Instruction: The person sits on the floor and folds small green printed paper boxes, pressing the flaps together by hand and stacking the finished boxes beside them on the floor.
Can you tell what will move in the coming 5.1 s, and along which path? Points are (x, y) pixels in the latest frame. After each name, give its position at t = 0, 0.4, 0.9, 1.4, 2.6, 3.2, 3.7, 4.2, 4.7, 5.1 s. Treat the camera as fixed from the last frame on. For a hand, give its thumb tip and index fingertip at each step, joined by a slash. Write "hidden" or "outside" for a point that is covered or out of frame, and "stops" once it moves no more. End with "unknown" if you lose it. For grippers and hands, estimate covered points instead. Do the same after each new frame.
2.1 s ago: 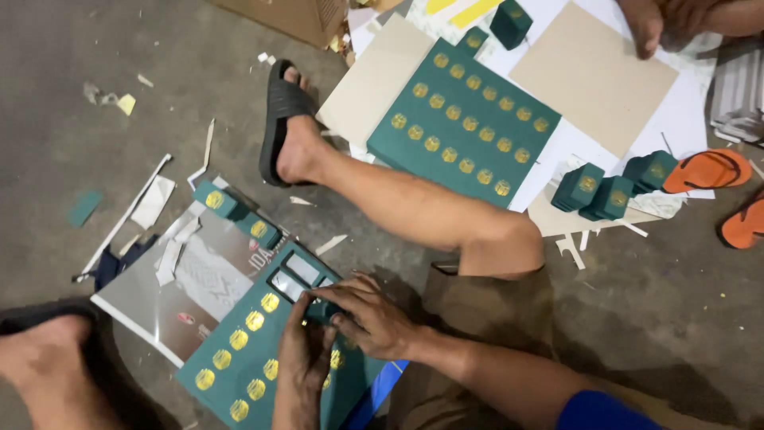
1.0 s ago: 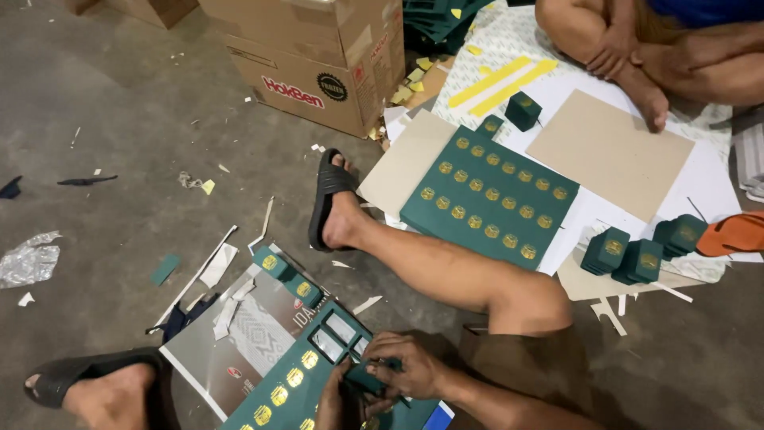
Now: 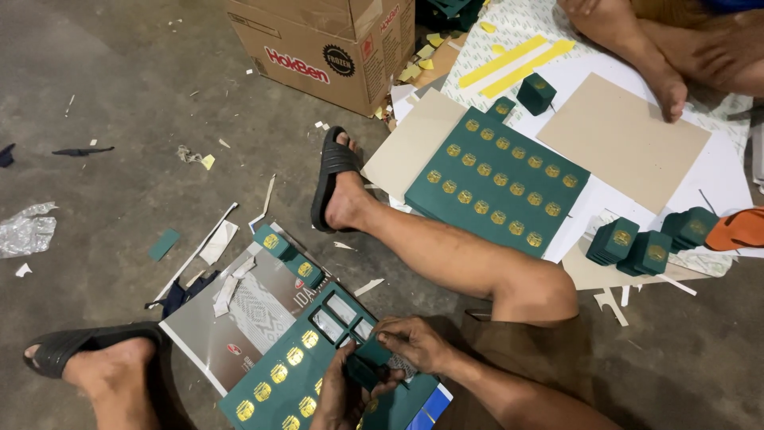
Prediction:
bundle of green tags with gold emblem and QR code: (368, 362) (365, 357) (362, 355) (361, 346) (352, 361) (392, 343) (393, 354) (385, 362) (370, 366) (328, 270)
left hand: (350, 339)/(385, 350) (339, 339)/(359, 344) (353, 352)/(345, 338) (320, 343)/(339, 334) (328, 343)/(344, 348) (351, 325)/(363, 338) (360, 332)/(366, 344) (353, 331)/(363, 343) (337, 357)/(339, 354) (292, 387)/(276, 380)
right hand: (380, 340)/(377, 345) (376, 344)/(370, 345) (378, 343)/(365, 356) (377, 350)/(374, 330) (372, 353)/(365, 343) (407, 321)/(395, 330) (409, 333)/(400, 342) (394, 336)/(377, 340) (371, 384)/(368, 371) (309, 302)/(321, 289)

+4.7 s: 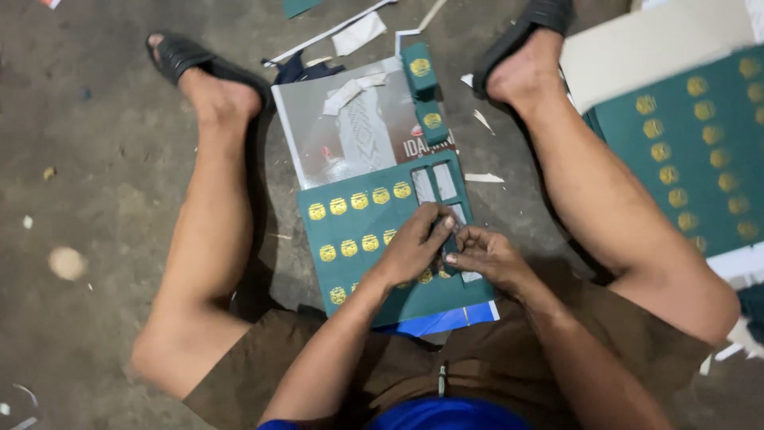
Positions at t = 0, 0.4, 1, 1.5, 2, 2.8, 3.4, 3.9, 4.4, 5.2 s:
bundle of green tags with gold emblem and QR code: (449, 242) (454, 128) (434, 109) (433, 110) (425, 113) stops
left hand: (450, 223)/(447, 221) (383, 219)/(370, 204) (392, 225)/(379, 209) (396, 223)/(385, 210) (391, 209)/(384, 201) (466, 50)/outside (461, 90)/(429, 30) unknown
right hand: (453, 261)/(456, 249) (433, 150)/(453, 145) (415, 128)/(434, 108) (419, 129)/(436, 110) (497, 201)/(512, 184) (503, 194)/(516, 180) (505, 193)/(517, 179) (503, 197)/(516, 181) (507, 196)/(519, 181) (497, 198)/(506, 187)

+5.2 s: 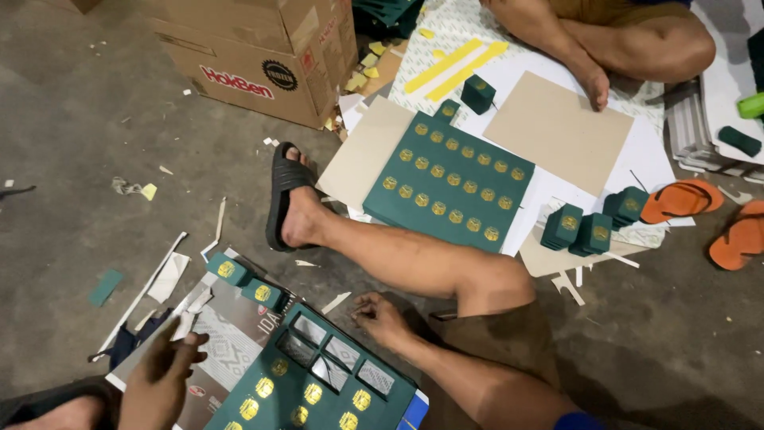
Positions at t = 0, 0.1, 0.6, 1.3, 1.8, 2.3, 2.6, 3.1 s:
left hand: (185, 338)/(167, 322) (205, 358)/(198, 342) outside outside (238, 376)/(233, 384) (277, 413)/(271, 405) (284, 411)/(276, 402) (294, 406)/(288, 396)
right hand: (354, 317)/(355, 304) (353, 328)/(354, 315) (376, 351)/(370, 343) outside/(344, 410) outside/(365, 426) (349, 424)/(341, 381) (344, 424)/(343, 384) (249, 174)/(240, 177)

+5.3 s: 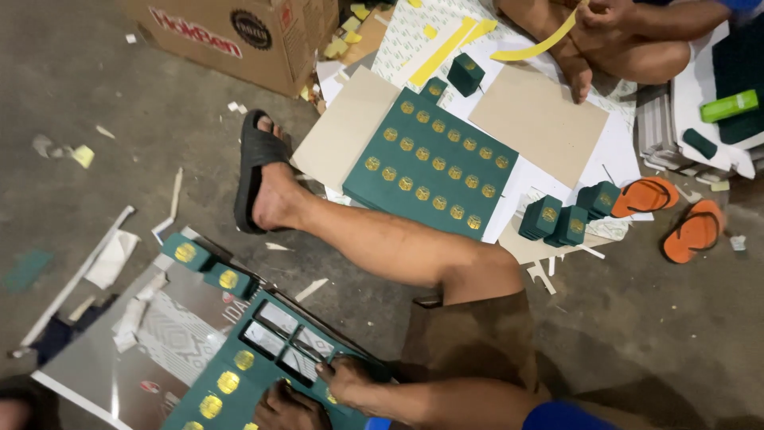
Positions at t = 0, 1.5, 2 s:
right hand: (320, 361)/(332, 365) (326, 369)/(335, 385) (317, 376)/(326, 400)

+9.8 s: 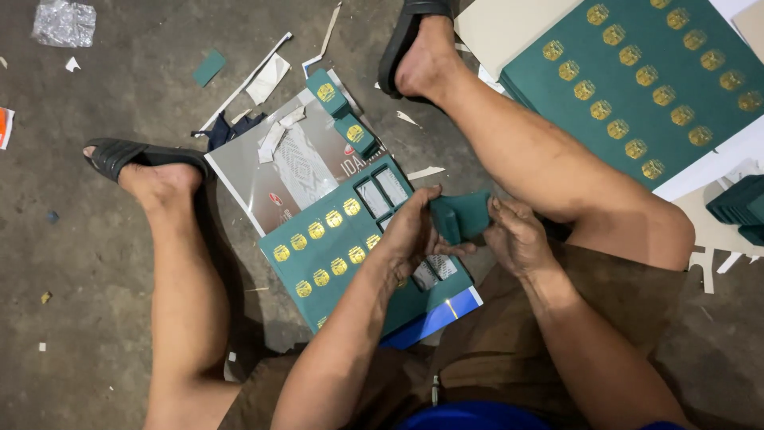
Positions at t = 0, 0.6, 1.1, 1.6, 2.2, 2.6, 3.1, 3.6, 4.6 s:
bundle of green tags with gold emblem and QR code: (461, 216) (438, 213) (442, 228) (441, 229) (445, 233) (446, 246) stops
left hand: (437, 183)/(463, 219) (414, 198)/(415, 194) (401, 214)/(416, 211) (413, 207)/(428, 219) (418, 211)/(425, 228) (421, 220)/(432, 235) (423, 222)/(434, 239) (425, 223)/(438, 239) (424, 222)/(445, 231)
right hand: (495, 201)/(479, 207) (477, 200)/(443, 215) (447, 237)/(446, 216) (470, 225)/(457, 219) (478, 227)/(466, 222) (482, 231)/(462, 230) (484, 235)/(466, 234) (482, 238)/(465, 238) (485, 234)/(464, 229)

